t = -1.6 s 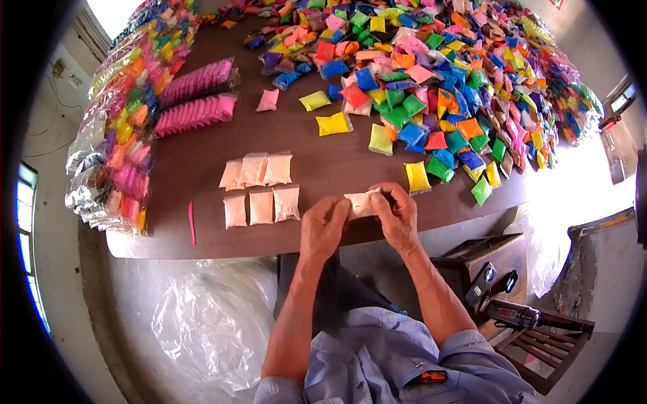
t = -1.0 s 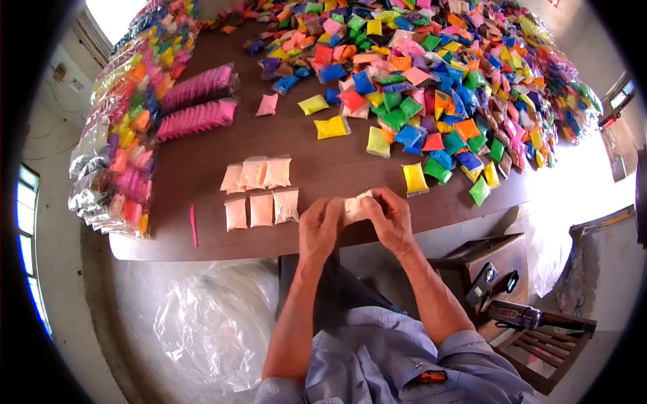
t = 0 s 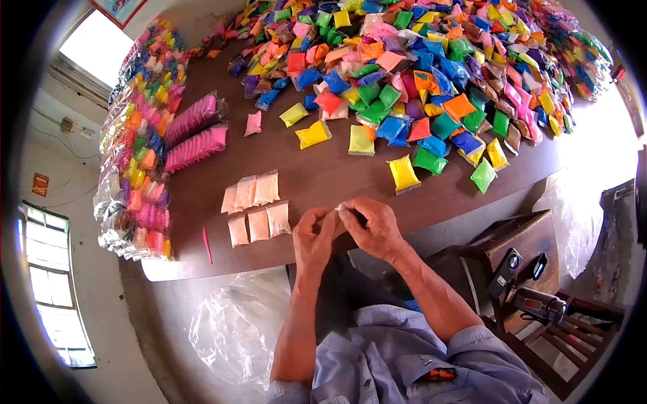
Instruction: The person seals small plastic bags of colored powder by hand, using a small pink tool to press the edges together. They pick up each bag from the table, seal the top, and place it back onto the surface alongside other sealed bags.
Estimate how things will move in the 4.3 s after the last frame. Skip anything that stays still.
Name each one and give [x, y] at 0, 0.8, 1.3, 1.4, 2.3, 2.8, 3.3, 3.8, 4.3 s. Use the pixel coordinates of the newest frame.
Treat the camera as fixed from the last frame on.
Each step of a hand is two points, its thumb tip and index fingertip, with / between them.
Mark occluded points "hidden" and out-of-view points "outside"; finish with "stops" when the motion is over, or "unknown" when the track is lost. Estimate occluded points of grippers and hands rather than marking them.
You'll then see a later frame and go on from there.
peach powder bag: [340, 212] [337, 217] [345, 222] [346, 226] [353, 239] [353, 238] [357, 238] stops
pink plastic tool: [207, 245] [207, 245] [205, 244] [206, 243] [221, 246] [356, 248] [343, 240] [359, 242] [360, 240]
left hand: [332, 214]/[333, 211] [310, 229]/[301, 226] [205, 256]/[202, 254] [206, 253]/[202, 253] [222, 260]/[222, 258] [351, 256]/[349, 257] [334, 249]/[336, 253] [349, 249]/[347, 260] [354, 248]/[351, 256]
right hand: [345, 213]/[345, 209] [350, 208]/[348, 195] [355, 217]/[357, 204] [358, 220]/[361, 208] [367, 235]/[371, 230] [367, 237]/[373, 234] stops

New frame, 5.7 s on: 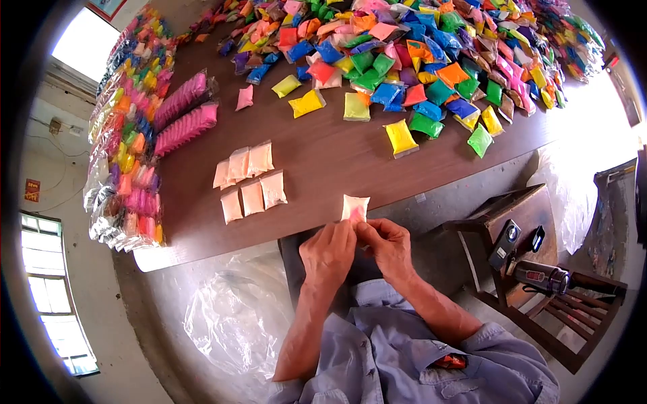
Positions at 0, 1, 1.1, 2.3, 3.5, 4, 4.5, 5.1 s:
pink plastic tool: [355, 218] [349, 209] [359, 216] [349, 201] [357, 217] [356, 214] [354, 224] [361, 222]
left hand: [347, 226]/[345, 228] [349, 218]/[345, 228] [355, 226]/[351, 236] [343, 209]/[340, 213] [349, 223]/[348, 224] [349, 222]/[348, 226] [351, 231]/[350, 232] [355, 231]/[353, 237]

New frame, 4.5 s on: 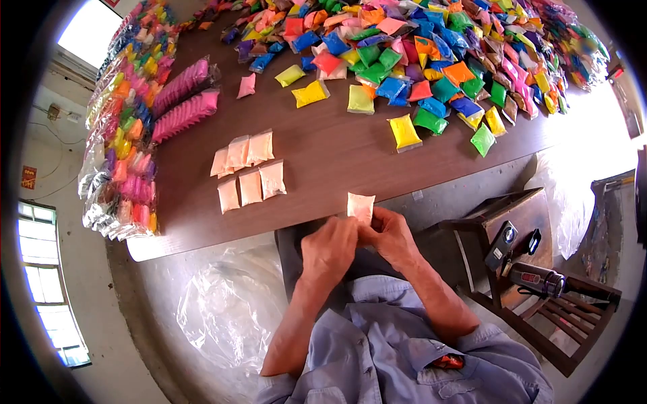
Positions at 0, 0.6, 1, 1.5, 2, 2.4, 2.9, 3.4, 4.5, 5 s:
peach powder bag: [360, 208] [361, 206] [382, 211] [435, 179] [444, 186] [410, 195] [377, 214] [387, 217] [371, 244] [375, 239]
pink plastic tool: [355, 217] [362, 216] [326, 201] [394, 186] [397, 167] [369, 164] [356, 174] stops
left hand: [352, 224]/[351, 225] [355, 224]/[353, 231] [321, 207]/[317, 207] [393, 195]/[390, 194] [391, 169]/[384, 170] [362, 178]/[361, 164] [372, 228]/[364, 219] [354, 242]/[354, 231] [345, 229]/[354, 233] [343, 225]/[354, 233]
right hand: [357, 219]/[355, 220] [361, 221]/[356, 220] [383, 224]/[381, 212] [443, 189]/[431, 180] [454, 193]/[449, 184] [429, 196]/[423, 187] [389, 208]/[380, 207] [395, 207]/[390, 209] [374, 230]/[373, 229] [377, 225]/[372, 223]

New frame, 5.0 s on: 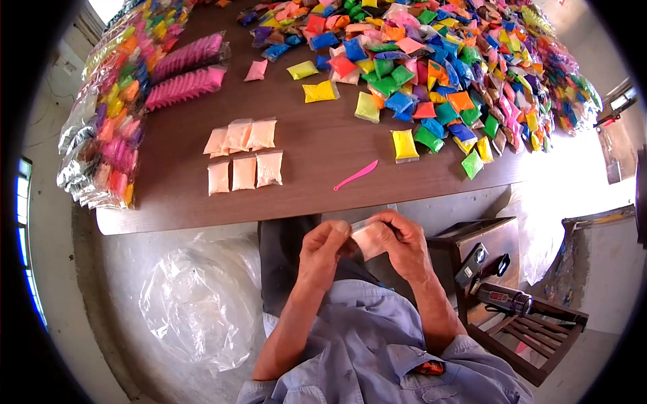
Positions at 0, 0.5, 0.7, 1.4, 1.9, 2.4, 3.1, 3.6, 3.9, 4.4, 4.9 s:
peach powder bag: [370, 239] [376, 227] [361, 229] [355, 214] [342, 178] [365, 157] [354, 163] [358, 159] [353, 157] [357, 157] [344, 165]
left hand: [341, 223]/[350, 232] [371, 233]/[368, 228] [360, 232]/[356, 233] [347, 231]/[349, 235] [322, 188]/[328, 197] [352, 158]/[346, 162] [350, 162]/[345, 171] [352, 162]/[345, 176] [348, 161]/[342, 175] [349, 163]/[344, 172] [335, 159]/[334, 166]
right hand: [375, 226]/[368, 224] [386, 216]/[380, 211] [372, 221]/[366, 226] [372, 209]/[364, 210] [359, 167]/[354, 171] [377, 152]/[371, 149] [364, 154]/[364, 165] [365, 154]/[364, 164] [361, 154]/[361, 164] [365, 154]/[363, 162] [353, 155]/[355, 164]

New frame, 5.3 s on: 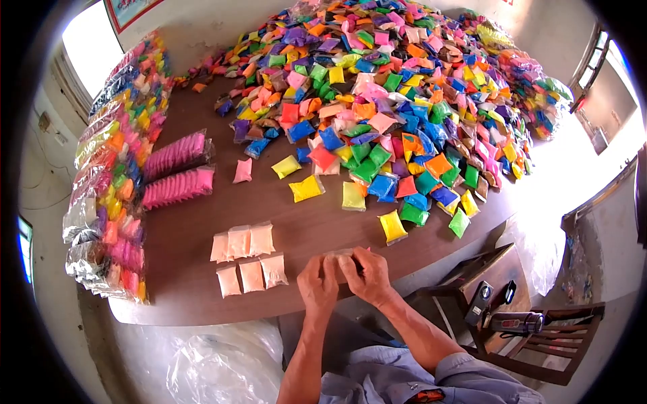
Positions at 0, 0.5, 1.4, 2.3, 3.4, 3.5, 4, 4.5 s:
peach powder bag: [340, 263] [343, 258] [351, 250] [281, 289] [226, 279] stops
pink plastic tool: hidden hidden hidden [342, 276] [341, 277] [342, 277] [343, 276] [354, 265]
left hand: [329, 258]/[329, 259] [337, 258]/[335, 265] [341, 260]/[338, 265] [273, 285]/[269, 282] [218, 273]/[215, 276] [215, 275]/[212, 276] [197, 287]/[192, 283] [195, 289]/[190, 285]
right hand: [344, 256]/[350, 262] [347, 253]/[349, 256] [356, 247]/[356, 251] [347, 257]/[348, 259] [344, 259]/[346, 258] [344, 259]/[346, 258] [345, 255]/[346, 253] [332, 179]/[322, 168]

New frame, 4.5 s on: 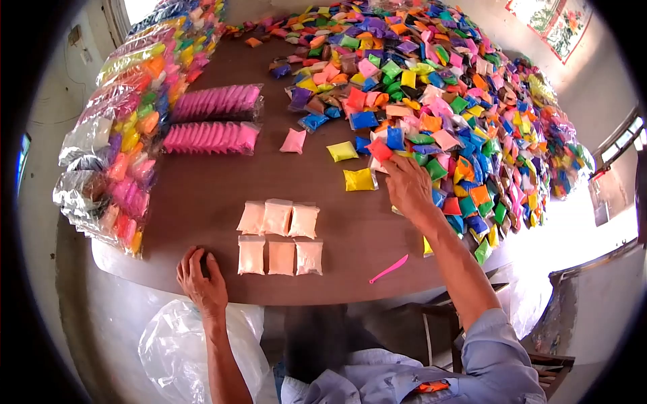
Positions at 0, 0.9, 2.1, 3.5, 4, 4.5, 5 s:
pale peach powder bag: [380, 165] [417, 236] [405, 359] hidden hidden hidden hidden
left hand: [208, 257]/[202, 251] [207, 258]/[199, 251] [414, 355]/[398, 362] [450, 331]/[446, 322] [464, 320]/[452, 310] [439, 312]/[431, 303] [391, 304]/[391, 286]
right hand: [391, 179]/[386, 165] [426, 246]/[419, 229] [418, 347]/[411, 342] [464, 323]/[466, 312] [481, 321]/[475, 311] [461, 323]/[453, 320] [429, 315]/[425, 308]

